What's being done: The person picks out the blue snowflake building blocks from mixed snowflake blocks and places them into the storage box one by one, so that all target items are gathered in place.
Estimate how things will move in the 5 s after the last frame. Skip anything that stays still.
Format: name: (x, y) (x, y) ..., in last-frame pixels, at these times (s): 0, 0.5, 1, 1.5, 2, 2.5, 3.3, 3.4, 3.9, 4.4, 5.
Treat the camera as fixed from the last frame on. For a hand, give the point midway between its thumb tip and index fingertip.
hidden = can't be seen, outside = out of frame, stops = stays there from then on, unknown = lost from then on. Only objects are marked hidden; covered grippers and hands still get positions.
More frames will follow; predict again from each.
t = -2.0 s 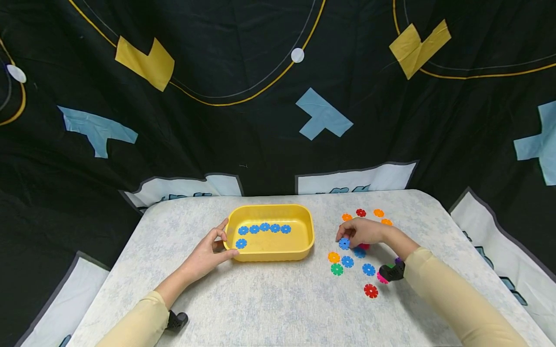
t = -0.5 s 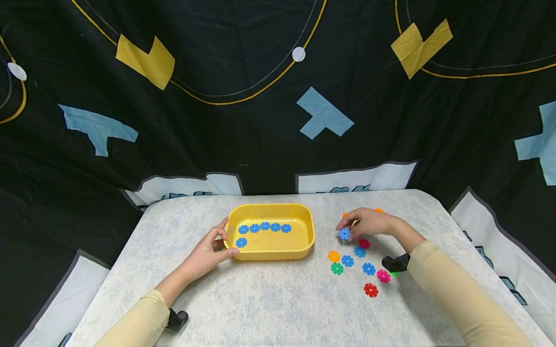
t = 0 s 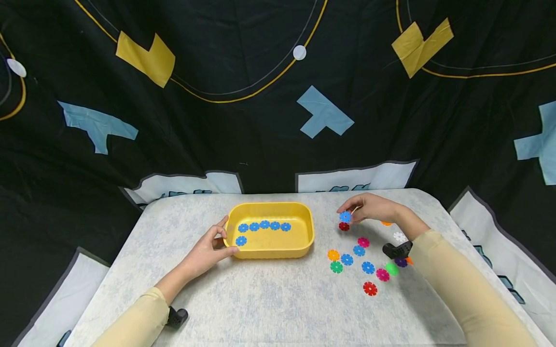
blue snowflake block: (346, 218) (338, 206) (322, 203) (303, 205) (286, 206) (269, 213) (255, 229) (255, 230) (254, 234) (253, 237) (253, 239)
right hand: (336, 215) (330, 204) (313, 202) (296, 204) (278, 205) (262, 212) (249, 227) (249, 228) (248, 233) (248, 236) (248, 237)

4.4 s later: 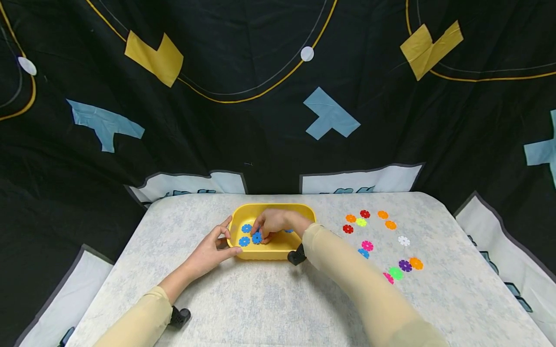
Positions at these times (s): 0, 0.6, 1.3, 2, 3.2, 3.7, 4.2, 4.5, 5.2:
right hand: (252, 236) (251, 238) (255, 233) (270, 215) (329, 209) (343, 225) (353, 239) (357, 246) (356, 251)

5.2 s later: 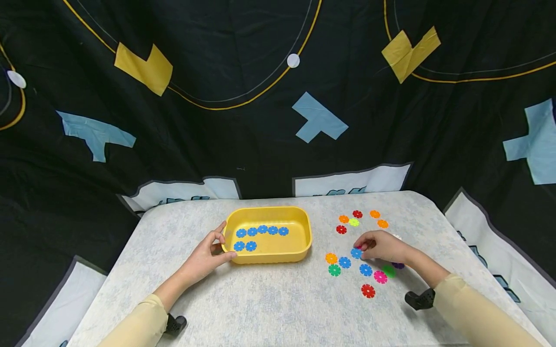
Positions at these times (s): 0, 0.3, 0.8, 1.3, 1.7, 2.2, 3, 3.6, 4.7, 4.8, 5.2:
blue snowflake block: (356, 254) (356, 254) (356, 254) (356, 254) (356, 254) (356, 255) (355, 254) (353, 250) (348, 233) (346, 231) (340, 223)
right hand: (350, 250) (349, 252) (349, 252) (349, 253) (350, 253) (348, 252) (347, 252) (344, 246) (340, 230) (338, 228) (333, 220)

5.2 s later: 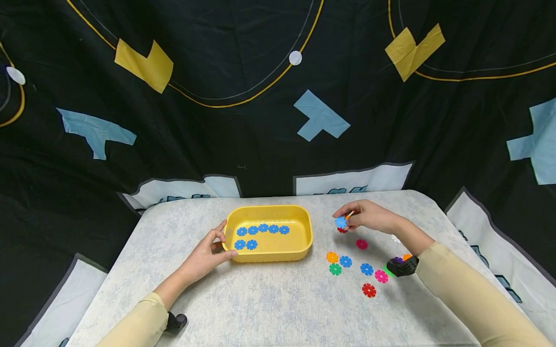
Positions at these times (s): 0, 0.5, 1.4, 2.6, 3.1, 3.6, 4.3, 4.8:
blue snowflake block: (341, 223) (330, 215) (305, 213) (282, 215) (276, 216) (270, 218) (263, 229) (263, 236)
right hand: (334, 219) (323, 211) (298, 209) (275, 214) (271, 214) (264, 216) (257, 226) (257, 233)

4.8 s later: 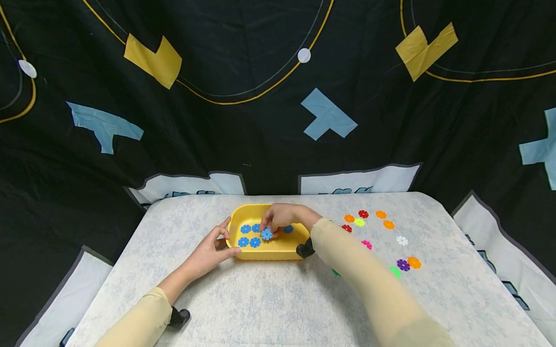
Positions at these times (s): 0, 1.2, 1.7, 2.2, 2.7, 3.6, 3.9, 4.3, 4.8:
right hand: (261, 231) (260, 237) (260, 236) (263, 234) (263, 232) (302, 210) (316, 209) (330, 227) (340, 248)

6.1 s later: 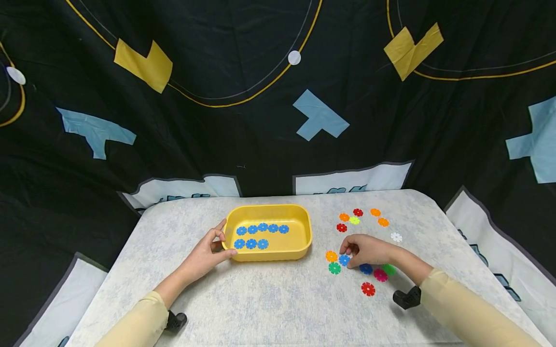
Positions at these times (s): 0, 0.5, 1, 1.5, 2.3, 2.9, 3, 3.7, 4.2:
blue snowflake block: (344, 260) (344, 260) (345, 260) (345, 260) (344, 260) (343, 259) (343, 259) (346, 249) (346, 238)
right hand: (337, 258) (337, 259) (337, 258) (337, 259) (336, 259) (335, 257) (335, 257) (338, 245) (338, 234)

